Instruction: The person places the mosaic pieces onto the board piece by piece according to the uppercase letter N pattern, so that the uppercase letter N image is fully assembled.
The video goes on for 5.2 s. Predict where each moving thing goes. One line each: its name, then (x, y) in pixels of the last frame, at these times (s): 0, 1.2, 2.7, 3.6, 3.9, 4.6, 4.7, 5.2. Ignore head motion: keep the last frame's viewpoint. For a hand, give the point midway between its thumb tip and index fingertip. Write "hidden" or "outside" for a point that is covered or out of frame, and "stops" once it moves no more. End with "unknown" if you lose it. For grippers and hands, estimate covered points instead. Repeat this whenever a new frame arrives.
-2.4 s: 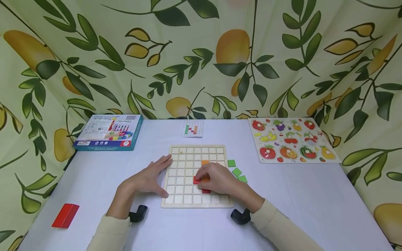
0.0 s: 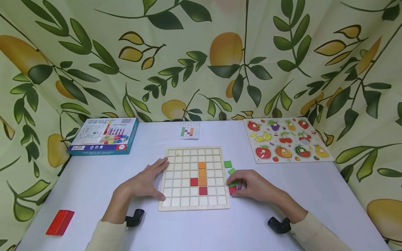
red square tile: (232, 190) (239, 190) (218, 173) (189, 172) (185, 173) stops
right hand: (231, 193) (239, 196) (220, 177) (189, 175) (187, 176) stops

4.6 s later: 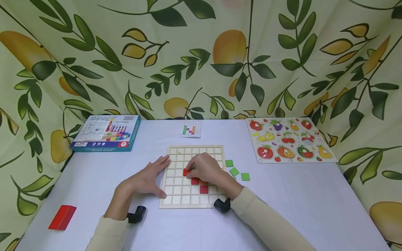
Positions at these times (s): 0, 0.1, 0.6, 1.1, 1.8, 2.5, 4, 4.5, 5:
green square tile: (229, 163) (229, 163) (229, 163) (229, 163) (229, 163) (229, 163) (229, 158) (214, 160) (194, 163)
right hand: (187, 176) (188, 176) (188, 176) (189, 175) (220, 164) (230, 166) (229, 160) (215, 163) (195, 166)

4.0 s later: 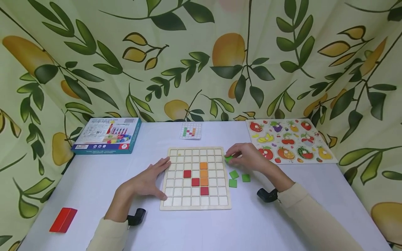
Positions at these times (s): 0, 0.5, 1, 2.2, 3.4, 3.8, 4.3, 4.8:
green square tile: (229, 159) (214, 161) (194, 165) (179, 167) stops
right hand: (229, 161) (215, 164) (195, 167) (179, 169) (181, 168) (197, 162) (218, 162) (233, 170)

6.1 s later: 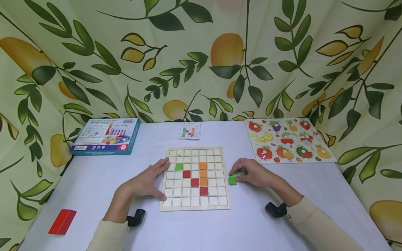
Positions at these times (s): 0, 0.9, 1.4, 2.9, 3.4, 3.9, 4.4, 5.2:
green square tile: (234, 175) (229, 166) (210, 165) (178, 174) stops
right hand: (234, 179) (230, 169) (210, 167) (179, 178) (179, 179) (179, 180) (179, 177) (186, 172)

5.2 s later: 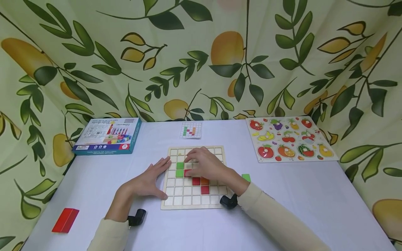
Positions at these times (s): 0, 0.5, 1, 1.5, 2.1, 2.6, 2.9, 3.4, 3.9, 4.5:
green square tile: (246, 177) (246, 177) (246, 177) (246, 177) (245, 177) (239, 170) (225, 172) (196, 178) (181, 181) (178, 181)
right hand: (187, 171) (210, 172) (239, 173) (245, 180) (246, 180) (240, 174) (227, 178) (199, 182) (183, 184) (180, 186)

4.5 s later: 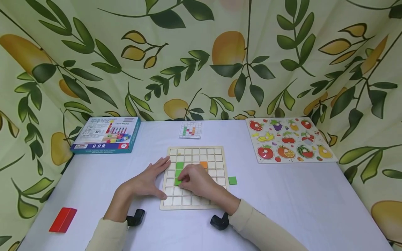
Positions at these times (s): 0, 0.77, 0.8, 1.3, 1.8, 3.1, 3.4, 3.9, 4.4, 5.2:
green square tile: (232, 181) (232, 181) (232, 181) (232, 181) (232, 181) (232, 181) (233, 181) (232, 182) (232, 181) (216, 187)
right hand: (180, 186) (181, 186) (181, 186) (180, 185) (193, 179) (235, 184) (234, 184) (234, 185) (234, 185) (217, 191)

